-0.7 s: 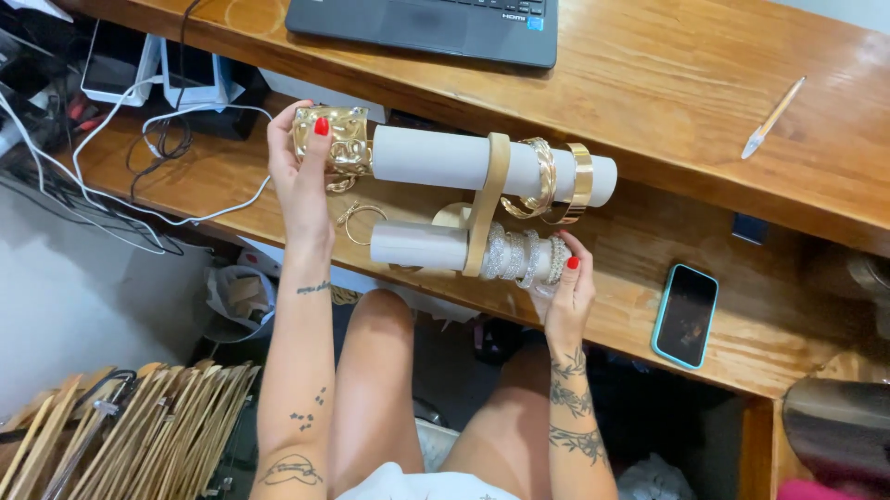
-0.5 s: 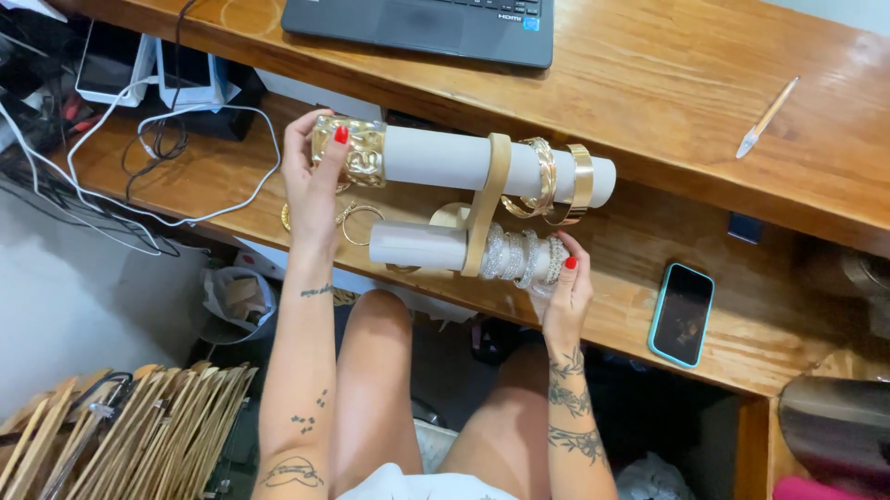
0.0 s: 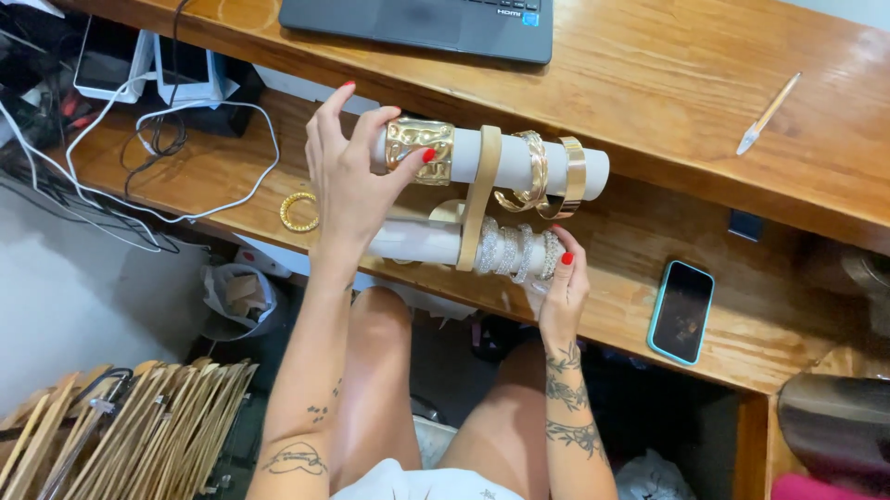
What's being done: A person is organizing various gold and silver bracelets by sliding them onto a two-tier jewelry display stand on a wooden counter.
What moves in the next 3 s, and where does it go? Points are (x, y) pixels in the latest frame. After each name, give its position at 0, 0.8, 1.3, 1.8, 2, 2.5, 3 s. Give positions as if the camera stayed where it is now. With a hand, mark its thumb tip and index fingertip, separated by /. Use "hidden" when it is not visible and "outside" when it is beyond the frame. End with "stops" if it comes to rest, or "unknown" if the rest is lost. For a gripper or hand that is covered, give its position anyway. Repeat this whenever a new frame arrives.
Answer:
wide hammered gold cuff: (419, 151) (441, 153) stops
gold chain-link bracelet: (332, 170) (331, 163) (342, 141) (367, 137) (370, 139) (374, 147) (381, 137)
left hand: (422, 151)/(397, 117) (353, 189)/(338, 176) (330, 121)/(339, 135) (406, 164)/(363, 114) (392, 162)/(365, 128) (355, 163)/(362, 137) (386, 154)/(365, 110)

